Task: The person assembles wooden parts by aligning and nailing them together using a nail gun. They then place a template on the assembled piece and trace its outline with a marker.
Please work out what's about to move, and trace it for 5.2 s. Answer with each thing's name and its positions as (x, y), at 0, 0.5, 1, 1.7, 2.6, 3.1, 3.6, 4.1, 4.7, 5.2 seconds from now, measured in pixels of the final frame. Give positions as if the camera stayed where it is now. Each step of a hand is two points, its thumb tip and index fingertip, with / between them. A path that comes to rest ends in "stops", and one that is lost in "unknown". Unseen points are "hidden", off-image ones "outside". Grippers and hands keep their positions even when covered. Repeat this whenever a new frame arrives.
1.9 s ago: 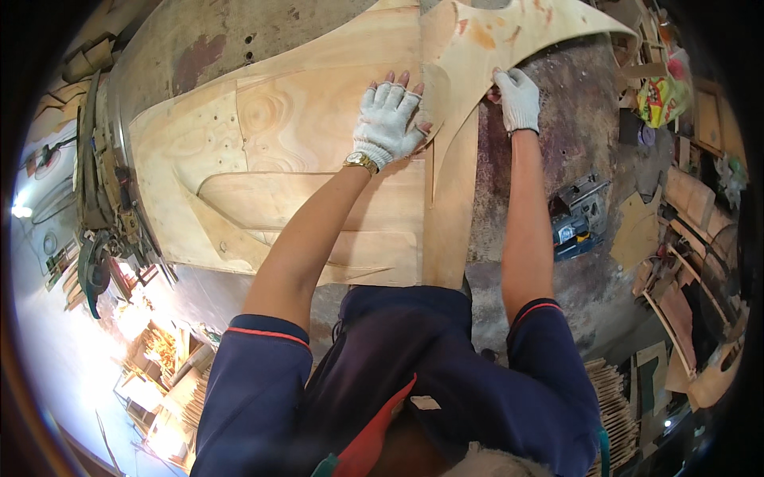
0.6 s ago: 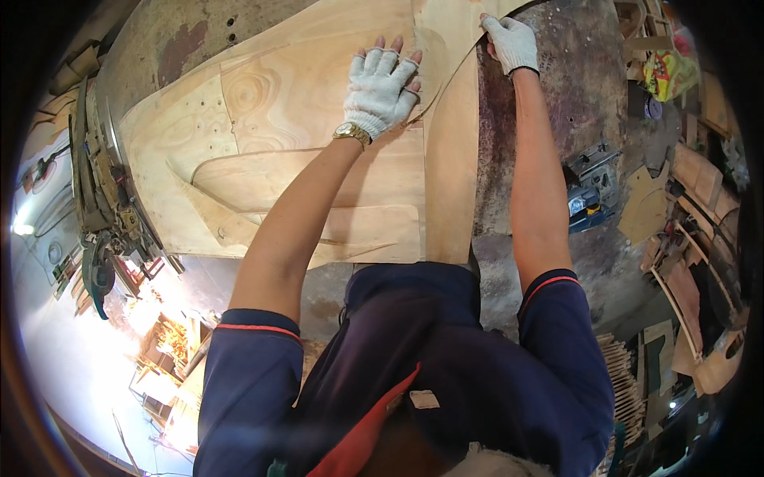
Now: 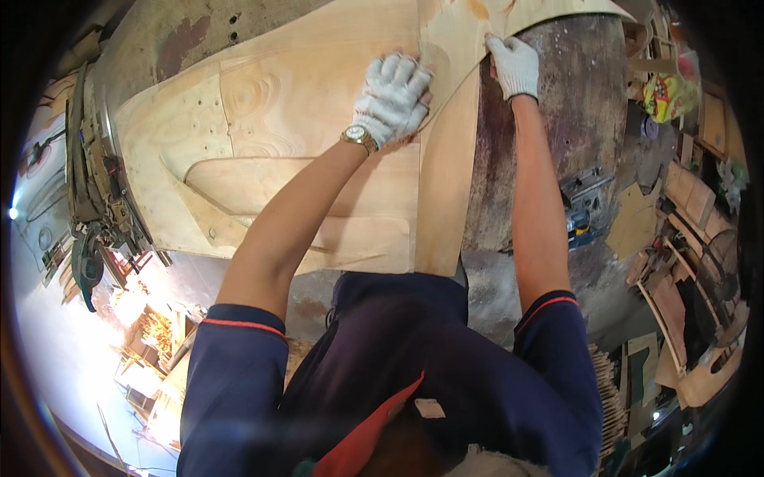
white marker with black end: hidden hidden hidden hidden (450, 116) (485, 125) (501, 145) (460, 212) (488, 211) (481, 228)
left hand: (425, 96)/(432, 70) (429, 97)/(441, 69) (427, 90)/(439, 64) (426, 90)/(436, 68) (431, 92)/(427, 55) (426, 85)/(414, 76) (375, 228)/(369, 229) (268, 309)/(277, 305) (208, 277)/(219, 271) (168, 240)/(169, 237)
right hand: (486, 37)/(491, 56) (509, 26)/(527, 46) (692, 254)/(697, 219) unknown

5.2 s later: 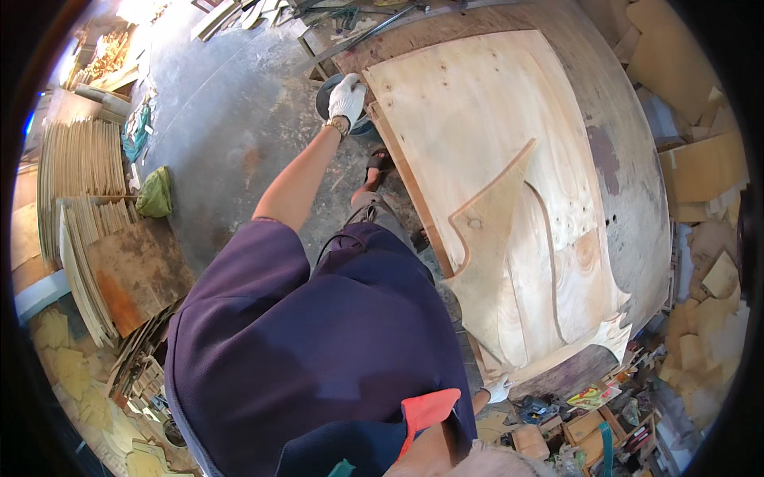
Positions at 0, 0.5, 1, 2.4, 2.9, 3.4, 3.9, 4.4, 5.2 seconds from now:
white marker with black end: (506, 382) (487, 272) (421, 87) (424, 88) (447, 137) (443, 155) (492, 301) (491, 371) (492, 368)
left hand: (364, 85)/(361, 82) (383, 96)/(366, 90) (390, 99)/(376, 93) (383, 105)/(371, 92) (382, 101)/(371, 92) (373, 98)/(370, 92) (358, 81)/(356, 76) (358, 57)/(355, 55) (362, 57)/(356, 52)
right hand: (505, 372)/(503, 377) (477, 287)/(478, 294) (415, 91)/(419, 85) (413, 90)/(420, 85) (436, 137)/(439, 134) (433, 153)/(443, 154) (493, 299)/(497, 300) (491, 369)/(492, 369) (490, 365)/(494, 363)

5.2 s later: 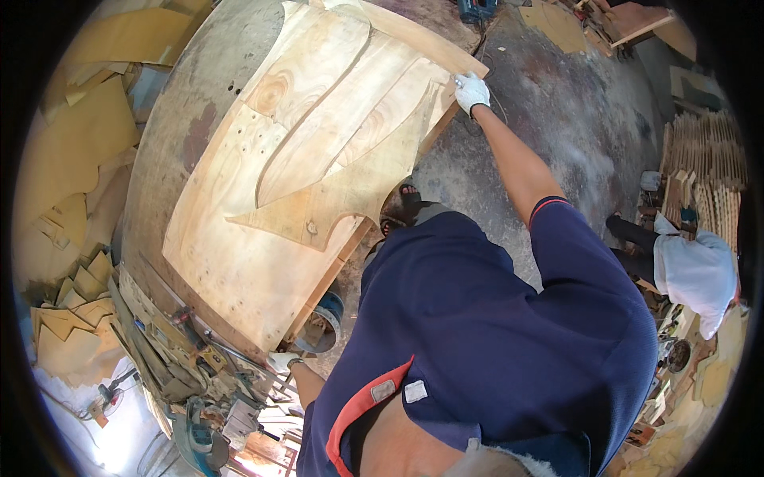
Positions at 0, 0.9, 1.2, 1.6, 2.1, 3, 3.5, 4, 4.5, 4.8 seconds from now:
white marker with black end: (461, 80) (451, 85) (465, 85) (442, 65) (266, 237) (257, 343) (263, 344) (258, 343) stops
left hand: (268, 349)/(268, 353) (305, 249)/(299, 245) (321, 191)/(315, 188) (382, 221)/(369, 224) (285, 325)/(294, 330) (274, 325)/(289, 330) (273, 325)/(290, 330) stops
right hand: (458, 85)/(455, 81) (456, 107)/(449, 90) (459, 92)/(457, 79) (439, 59)/(428, 58) (265, 257)/(264, 248) (262, 348)/(263, 341) (267, 348)/(268, 342) (263, 347)/(264, 342) stops

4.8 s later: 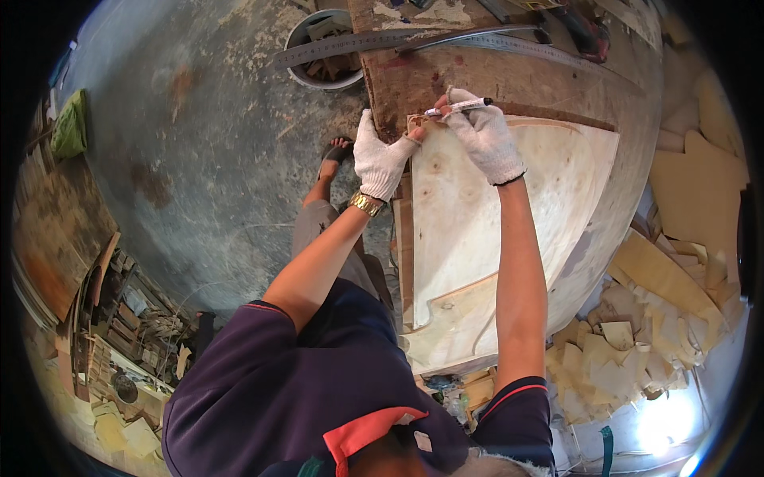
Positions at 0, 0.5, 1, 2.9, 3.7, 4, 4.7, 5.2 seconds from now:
white marker with black end: (458, 107) (491, 117) (552, 134) (547, 114) (597, 152) (597, 157) (588, 220) (558, 264)
left hand: (423, 130)/(388, 112) (421, 132)/(377, 113) (458, 153)/(454, 136) (497, 185)/(511, 169) (477, 181)/(496, 167) (532, 196)/(545, 188) (550, 191)/(566, 181) (557, 179)/(571, 171)
right hand: (444, 111)/(440, 106) (477, 122)/(474, 111) (543, 129)/(537, 127) (550, 118)/(544, 111) (598, 153)/(590, 152) (599, 161)/(589, 156) (589, 222)/(584, 217) (559, 267)/(557, 261)

